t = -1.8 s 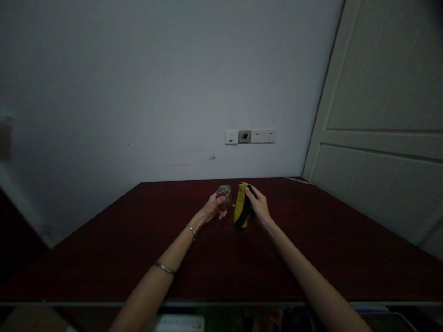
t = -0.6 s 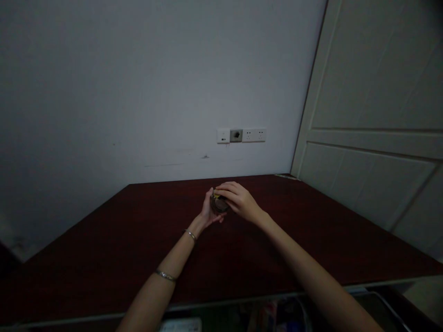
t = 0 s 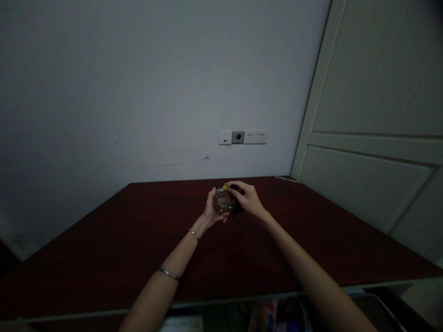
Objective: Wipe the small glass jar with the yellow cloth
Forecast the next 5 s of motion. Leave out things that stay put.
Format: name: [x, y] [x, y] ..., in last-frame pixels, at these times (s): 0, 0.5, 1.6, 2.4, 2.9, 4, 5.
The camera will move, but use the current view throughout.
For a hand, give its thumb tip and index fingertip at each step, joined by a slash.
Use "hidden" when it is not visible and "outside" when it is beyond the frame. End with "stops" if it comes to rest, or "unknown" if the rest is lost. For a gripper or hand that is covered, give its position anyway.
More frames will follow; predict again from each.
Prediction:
small round glass jar: [223, 201] [222, 199] [220, 196] [225, 196] [225, 193] [224, 202] [217, 194]
yellow cloth with black trim: [235, 198] [237, 203] [237, 208] [228, 204] [227, 202] [242, 208] [232, 212]
right hand: [231, 190]/[226, 185] [234, 189]/[230, 184] [240, 207]/[229, 200] [229, 213]/[220, 208] [228, 210]/[218, 205] [234, 190]/[230, 187] [235, 205]/[226, 199]

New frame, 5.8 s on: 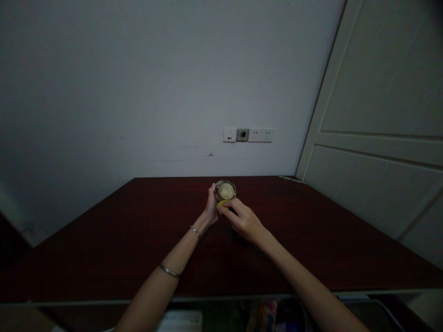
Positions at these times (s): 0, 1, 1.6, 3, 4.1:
yellow cloth with black trim: [227, 208] [240, 210] [245, 209] [234, 213] [232, 192]
left hand: [214, 183]/[227, 189] [223, 189]/[230, 202] [218, 186]/[233, 201] [215, 184]/[228, 194] [212, 185]/[223, 195]
right hand: [226, 215]/[217, 210] [236, 192]/[227, 186] [245, 192]/[238, 187] [230, 201]/[225, 188] [222, 201]/[212, 190]

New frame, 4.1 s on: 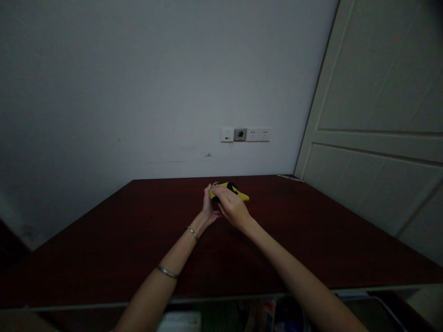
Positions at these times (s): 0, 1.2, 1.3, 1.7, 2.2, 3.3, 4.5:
yellow cloth with black trim: [230, 192] [231, 185] [232, 184] [234, 192] [236, 201] [227, 196] [222, 192]
left hand: [210, 185]/[221, 195] [218, 188]/[227, 206] [217, 188]/[226, 206] [214, 187]/[225, 195] [213, 186]/[225, 193] [207, 185]/[220, 192] [208, 184]/[220, 193]
right hand: [220, 201]/[210, 190] [233, 196]/[222, 184] [232, 196]/[221, 184] [225, 204]/[213, 195] [235, 216]/[219, 210] [229, 207]/[218, 198] [219, 201]/[211, 194]

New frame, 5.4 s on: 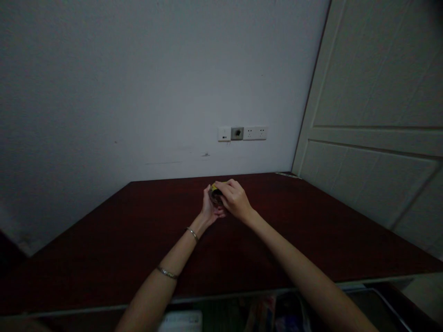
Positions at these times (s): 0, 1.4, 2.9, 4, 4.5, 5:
yellow cloth with black trim: [217, 190] [220, 198] [237, 208] [232, 209] stops
left hand: [209, 186]/[219, 202] [204, 183]/[218, 187] [202, 181]/[216, 193] [205, 182]/[218, 192] [220, 196]/[218, 187] [221, 205]/[215, 180]
right hand: [221, 193]/[214, 185] [219, 205]/[210, 196] [235, 197]/[228, 192] [217, 213]/[214, 205] [228, 203]/[223, 189] [227, 207]/[222, 189]

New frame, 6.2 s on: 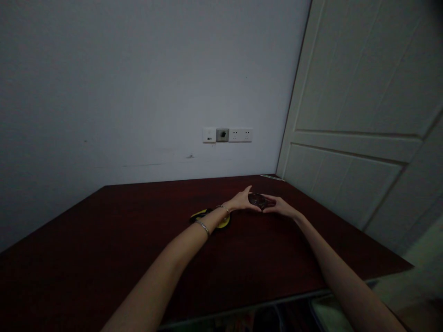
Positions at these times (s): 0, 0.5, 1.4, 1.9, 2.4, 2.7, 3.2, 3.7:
left hand: [261, 212]/[253, 185] [261, 216]/[252, 189] [260, 217]/[251, 192] [255, 218]/[244, 189] [207, 196]/[200, 190] [198, 199]/[194, 197] [192, 199]/[194, 199] [193, 200]/[192, 197]
right hand: [265, 211]/[257, 194] [264, 215]/[257, 197] [263, 216]/[256, 199] [265, 215]/[262, 196] [265, 192]/[258, 185] [222, 200]/[216, 197] [220, 199]/[218, 202] [223, 208]/[216, 202]

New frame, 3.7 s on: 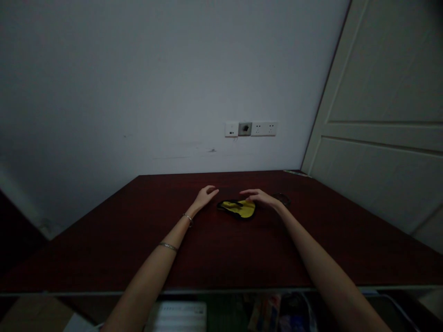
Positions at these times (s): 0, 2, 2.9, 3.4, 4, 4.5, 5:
yellow cloth with black trim: [237, 208] [226, 207] [230, 214] [195, 220] stops
left hand: [217, 190]/[216, 188] [206, 198]/[204, 184] [203, 209]/[204, 208] [195, 207]/[190, 204] [230, 204]/[233, 186] [278, 214]/[268, 185] [282, 211]/[270, 184]
right hand: [247, 200]/[240, 194] [235, 207]/[234, 210] [251, 218]/[244, 208] [219, 222]/[216, 215] [267, 189]/[267, 170] [289, 208]/[290, 186] [285, 209]/[285, 189]

